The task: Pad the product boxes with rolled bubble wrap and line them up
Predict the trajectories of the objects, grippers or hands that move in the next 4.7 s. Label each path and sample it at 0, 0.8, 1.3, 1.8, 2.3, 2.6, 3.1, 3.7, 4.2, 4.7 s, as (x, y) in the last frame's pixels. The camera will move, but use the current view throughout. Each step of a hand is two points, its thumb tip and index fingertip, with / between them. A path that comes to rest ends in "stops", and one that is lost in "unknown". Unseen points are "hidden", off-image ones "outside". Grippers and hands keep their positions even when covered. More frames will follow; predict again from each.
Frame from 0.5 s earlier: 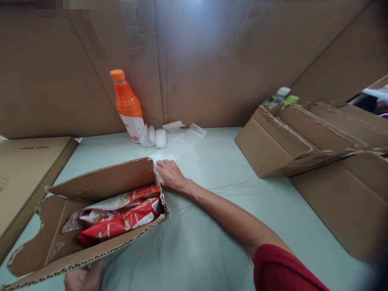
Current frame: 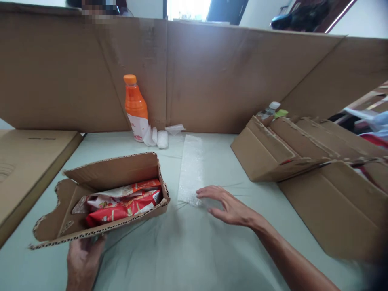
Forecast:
open cardboard box with red snack packets: (106, 200) (142, 151) stops
bubble wrap strip: (192, 168) (190, 168) (193, 167) (183, 208) (180, 216) (181, 218) (180, 225) (182, 233) (179, 245) (172, 234)
left hand: (104, 227)/(92, 217) (133, 173)/(124, 167) (129, 221)/(126, 206) (165, 274)/(168, 244) (168, 251)/(163, 220) (166, 268)/(173, 244) (165, 256)/(168, 234) (162, 261)/(166, 239) (164, 272)/(168, 247) (160, 260)/(147, 231)
right hand: (207, 205)/(196, 197) (170, 163)/(168, 155) (192, 202)/(186, 193) (185, 262)/(181, 264) (193, 281)/(185, 266) (190, 264)/(181, 257) (195, 275)/(189, 264) (196, 272)/(192, 254) (195, 271)/(189, 255) (184, 255)/(177, 243)

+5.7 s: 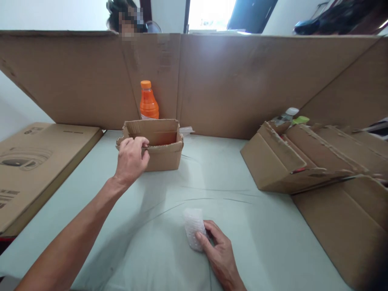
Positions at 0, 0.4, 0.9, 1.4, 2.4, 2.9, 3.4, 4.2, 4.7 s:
open cardboard box with red snack packets: (153, 146) (148, 192) (147, 216) (150, 206) (208, 231) (206, 220) (374, 271) (369, 250) (352, 243)
bubble wrap strip: (195, 228) (229, 219) (145, 187) (155, 195) outside stops
left hand: (145, 150)/(150, 145) (134, 217)/(145, 218) (123, 261)/(131, 259) (106, 271)/(97, 269) (164, 233)/(160, 207) (169, 234)/(162, 218) outside/(269, 254) outside/(301, 248) outside
right hand: (198, 230)/(196, 227) (227, 222)/(227, 216) (155, 194)/(159, 197) (165, 195)/(161, 190) (235, 283)/(246, 248) (235, 280)/(257, 222) outside outside outside

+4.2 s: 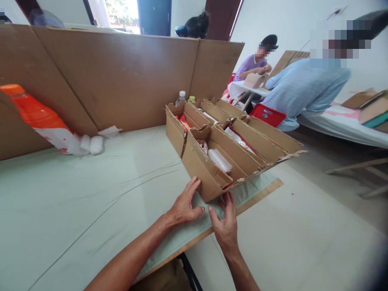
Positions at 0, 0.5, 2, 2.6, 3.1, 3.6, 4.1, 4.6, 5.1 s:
bubble wrap strip: (219, 161) (219, 161) (219, 161) (219, 161) (219, 161) (212, 152) (225, 146) (148, 190) (148, 192)
left hand: (202, 211)/(200, 181) (152, 259)/(160, 241) outside (168, 195)/(174, 187) (168, 205)/(174, 199) (168, 204)/(175, 199) (168, 195)/(171, 181) (148, 186)/(145, 179) (143, 188)/(142, 181)
right hand: (210, 205)/(224, 191) (207, 213)/(202, 210) (206, 217)/(199, 212) (209, 217)/(201, 212) (229, 156)/(230, 154) (213, 157)/(206, 152) (224, 140)/(217, 128) (189, 120)/(185, 119) (183, 128)/(183, 130)

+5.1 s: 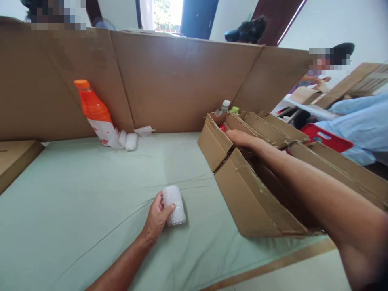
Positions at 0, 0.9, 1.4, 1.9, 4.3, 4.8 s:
bubble wrap strip: (174, 205) (139, 138) stops
left hand: (177, 203)/(172, 192) (137, 154)/(132, 142) (160, 160)/(157, 159) (161, 158)/(158, 154) (162, 186)/(160, 171) (162, 186)/(162, 171)
right hand: (223, 143)/(222, 144) (193, 129)/(192, 130) (319, 168)/(315, 170) (289, 184)/(284, 182) unknown

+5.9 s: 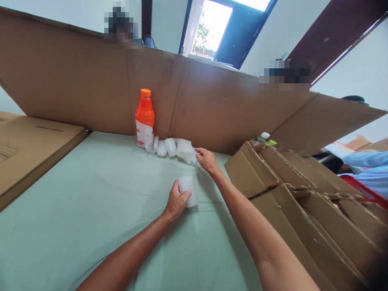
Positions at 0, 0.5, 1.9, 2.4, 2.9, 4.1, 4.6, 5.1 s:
bubble wrap roll: (187, 191) (162, 137) (159, 141) stops
folded bubble wrap piece: hidden hidden hidden hidden hidden (168, 216) (184, 217) (158, 211)
left hand: (188, 191)/(187, 185) (166, 140)/(166, 126) (170, 191)/(168, 184) (174, 191)/(173, 185) (175, 191)/(174, 184) (164, 202)/(157, 185) (176, 217)/(169, 191) (155, 204)/(146, 186)
right hand: (197, 154)/(192, 149) (179, 158)/(179, 152) (324, 190)/(326, 189) unknown

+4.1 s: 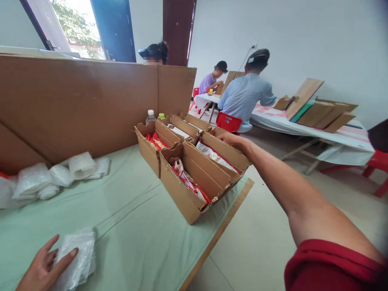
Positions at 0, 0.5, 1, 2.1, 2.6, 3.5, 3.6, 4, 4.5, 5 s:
open cardboard box with red snack packets: (192, 183) (192, 183) (192, 183) (192, 183) (192, 183) (192, 183) (192, 183) (192, 183) (192, 183) (180, 195)
folded bubble wrap piece: (76, 257) (77, 250) (16, 286) outside outside (56, 161) (65, 165) (54, 166) (29, 176) (29, 176)
loose bubble wrap piece: hidden hidden (91, 136) (13, 174) outside stops
left hand: (70, 244)/(59, 231) (83, 251)/(64, 230) (15, 278)/(14, 256) outside outside outside outside outside outside outside

